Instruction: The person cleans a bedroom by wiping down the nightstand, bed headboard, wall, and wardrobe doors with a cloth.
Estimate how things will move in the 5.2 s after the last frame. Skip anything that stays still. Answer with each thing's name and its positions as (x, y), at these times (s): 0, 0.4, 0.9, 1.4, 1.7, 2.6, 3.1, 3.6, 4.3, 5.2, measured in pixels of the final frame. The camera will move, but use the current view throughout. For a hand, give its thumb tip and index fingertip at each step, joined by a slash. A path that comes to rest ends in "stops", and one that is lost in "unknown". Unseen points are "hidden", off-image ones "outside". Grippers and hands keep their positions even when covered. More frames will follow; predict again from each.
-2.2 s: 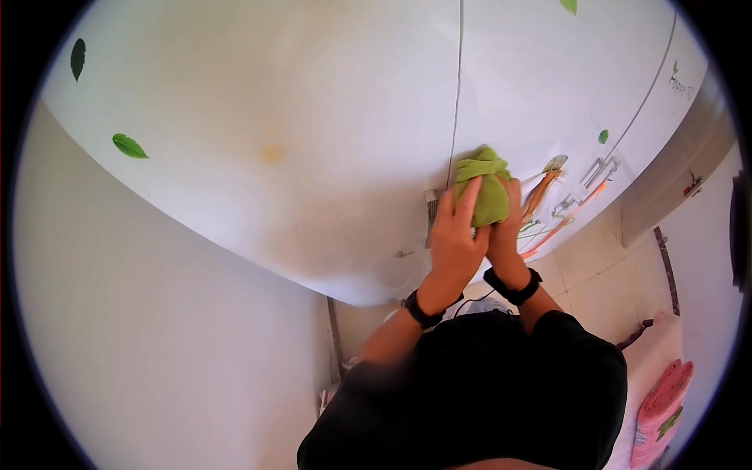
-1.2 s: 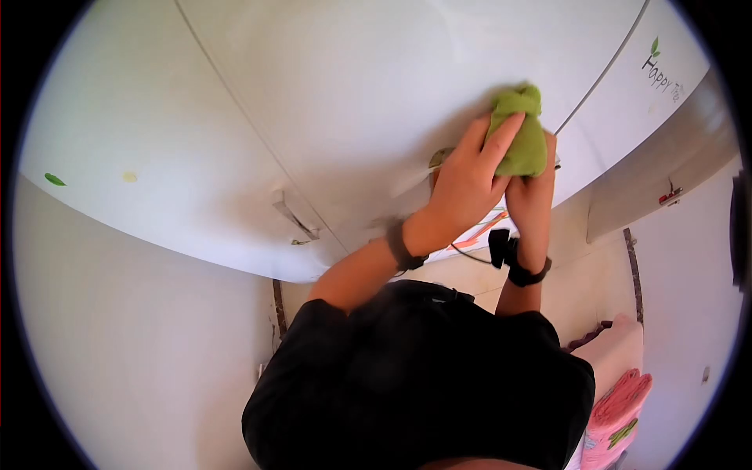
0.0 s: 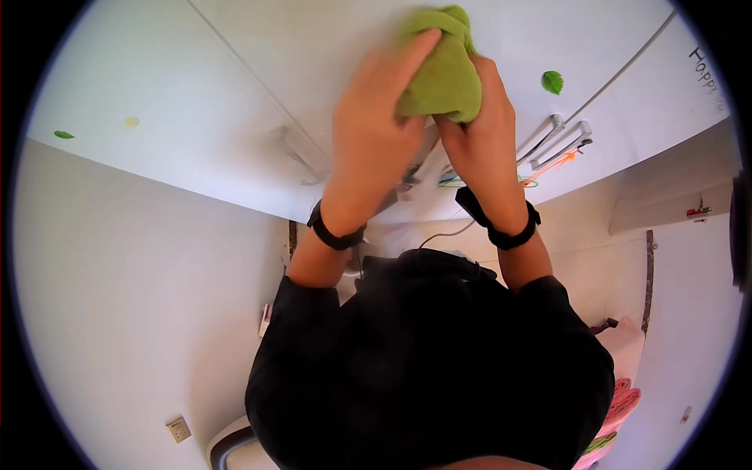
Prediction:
green cleaning cloth: (444, 70) (368, 143) (383, 192) (582, 167) (629, 138) (622, 149) (613, 156) (626, 163) (645, 133) (650, 146)
left hand: (408, 94)/(436, 36) (352, 164)/(354, 126) (379, 210)/(373, 176) (575, 200)/(591, 165) (622, 157)/(640, 133) unknown
right hand: (442, 104)/(450, 55) (378, 163)/(376, 133) (389, 213)/(391, 189) (571, 177)/(591, 150) (619, 147)/(633, 126) (621, 157)/(631, 141) (612, 174)/(625, 154) (626, 173)/(633, 156) (633, 141)/(643, 128) (634, 147)/(637, 133)

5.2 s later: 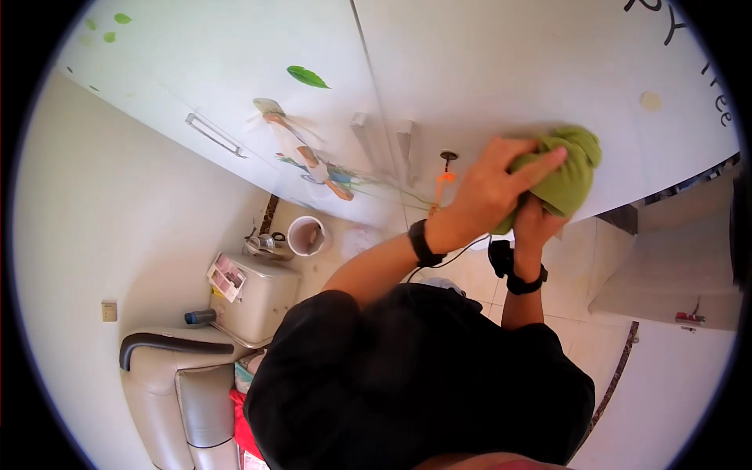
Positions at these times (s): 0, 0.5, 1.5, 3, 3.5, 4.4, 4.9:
green cleaning cloth: (560, 174) (530, 215) (488, 220) (171, 277) (126, 260) (96, 281) (115, 256)
left hand: (525, 178)/(559, 153) (511, 219)/(530, 204) (469, 223)/(485, 209) (170, 278)/(166, 274) (132, 267)/(122, 261) (99, 289)/(92, 282) (118, 266)/(112, 257)
right hand: (536, 174)/(548, 155) (512, 213)/(523, 200) (482, 223)/(484, 209) (183, 287)/(169, 271) (134, 266)/(119, 255) (101, 276)/(91, 275) (119, 256)/(112, 250)

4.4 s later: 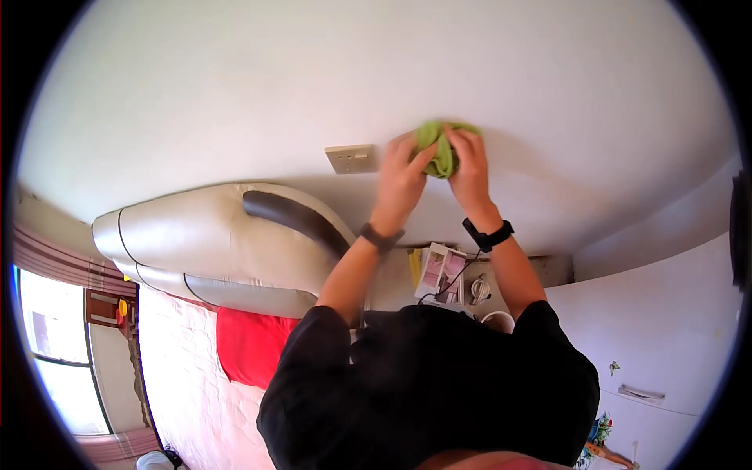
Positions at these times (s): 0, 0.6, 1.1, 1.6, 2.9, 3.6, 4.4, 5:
green cleaning cloth: (439, 148) (491, 180) (418, 136) (498, 174) (376, 204) (274, 213) (323, 266) (327, 265)
left hand: (421, 160)/(439, 143) (473, 187)/(492, 176) (395, 152)/(407, 125) (482, 181)/(498, 168) (362, 219)/(364, 195) (267, 223)/(256, 207) (319, 281)/(316, 269) (317, 279)/(316, 265)
right hand: (449, 154)/(448, 127) (487, 180)/(498, 165) (427, 142)/(424, 116) (494, 178)/(507, 162) (384, 209)/(379, 188) (286, 206)/(273, 189) (338, 275)/(321, 259) (340, 271)/(332, 254)

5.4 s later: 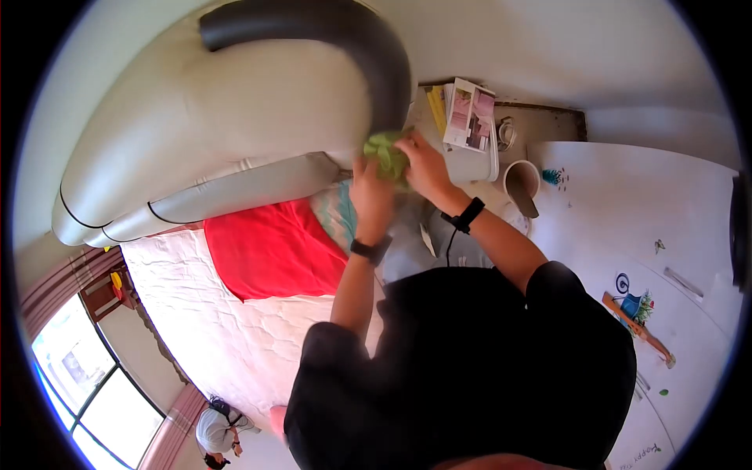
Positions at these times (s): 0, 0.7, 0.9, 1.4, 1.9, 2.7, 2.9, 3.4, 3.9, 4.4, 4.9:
green cleaning cloth: (385, 156) (418, 169) (415, 152) (442, 165) (456, 169) (425, 170) (444, 187) (495, 192) (429, 176) (299, 150) (192, 174)
left hand: (381, 173)/(379, 158) (413, 179)/(409, 170) (409, 163)/(407, 153) (436, 176)/(440, 165) (449, 178)/(454, 167) (431, 180)/(425, 171) (443, 199)/(441, 191) (479, 202)/(487, 195) (406, 204)/(416, 173) (275, 161)/(274, 141) (186, 179)/(174, 166)
right hand: (409, 163)/(398, 143) (423, 179)/(424, 166) (422, 159)/(424, 145) (446, 174)/(451, 164) (460, 180)/(464, 169) (433, 178)/(437, 169) (452, 189)/(456, 183) (488, 205)/(497, 176) (437, 184)/(435, 145) (315, 151)/(294, 121) (208, 178)/(180, 159)

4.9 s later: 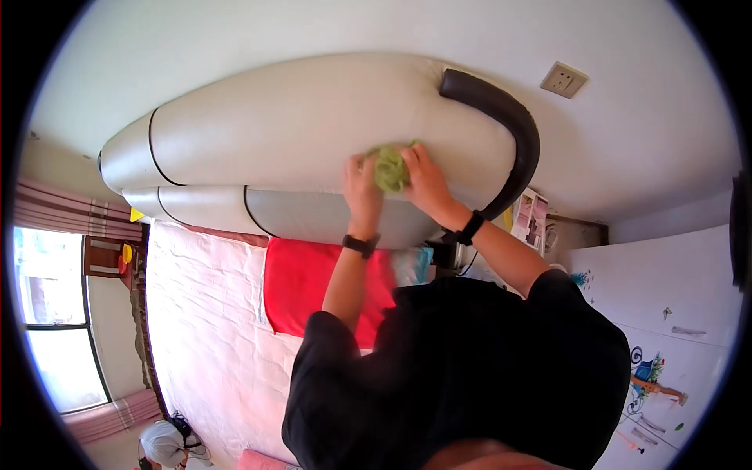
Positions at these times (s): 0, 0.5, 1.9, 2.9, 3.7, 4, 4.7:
green cleaning cloth: (391, 168) (461, 168) (420, 223) (524, 192) (633, 134) (633, 128) (649, 113)
left hand: (375, 170)/(377, 153) (443, 163)/(454, 151) (406, 222)/(409, 213) (509, 199)/(516, 190) (616, 128)/(627, 117) (624, 113)/(632, 104) (641, 105)/(649, 100)
right hand: (401, 178)/(397, 150) (456, 176)/(470, 154) (432, 233)/(425, 215) (529, 189)/(533, 180) (631, 128)/(647, 110) (634, 118)/(648, 107) (641, 109)/(653, 106)

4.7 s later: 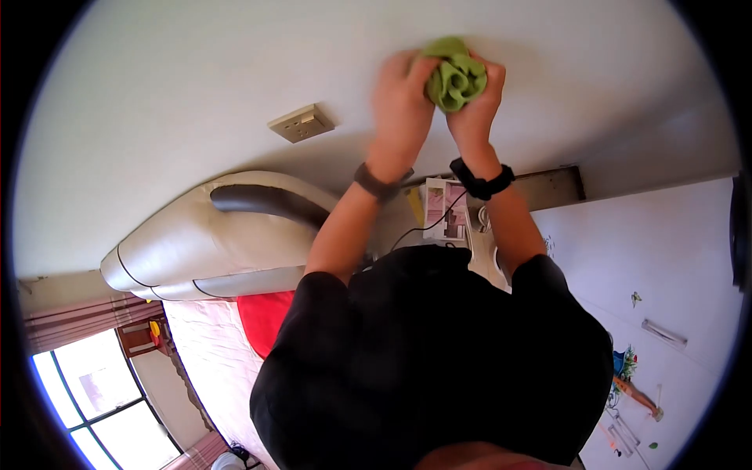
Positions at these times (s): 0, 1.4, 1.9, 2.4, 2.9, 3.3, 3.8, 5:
green cleaning cloth: (455, 78) (412, 135) (412, 129) (483, 170) (459, 290) (508, 341) (617, 394) (651, 334)
left hand: (424, 78)/(433, 60) (395, 144)/(398, 129) (398, 134)/(399, 120) (464, 170)/(471, 159) (440, 289)/(453, 281) (490, 339)/(506, 332) (608, 391)/(622, 390) (646, 333)/(655, 332)
right hand: (446, 75)/(466, 55) (407, 134)/(420, 122) (412, 125)/(425, 109) (479, 170)/(492, 161) (456, 295)/(469, 276) (504, 346)/(520, 330) (612, 392)/(630, 391) (639, 336)/(655, 337)

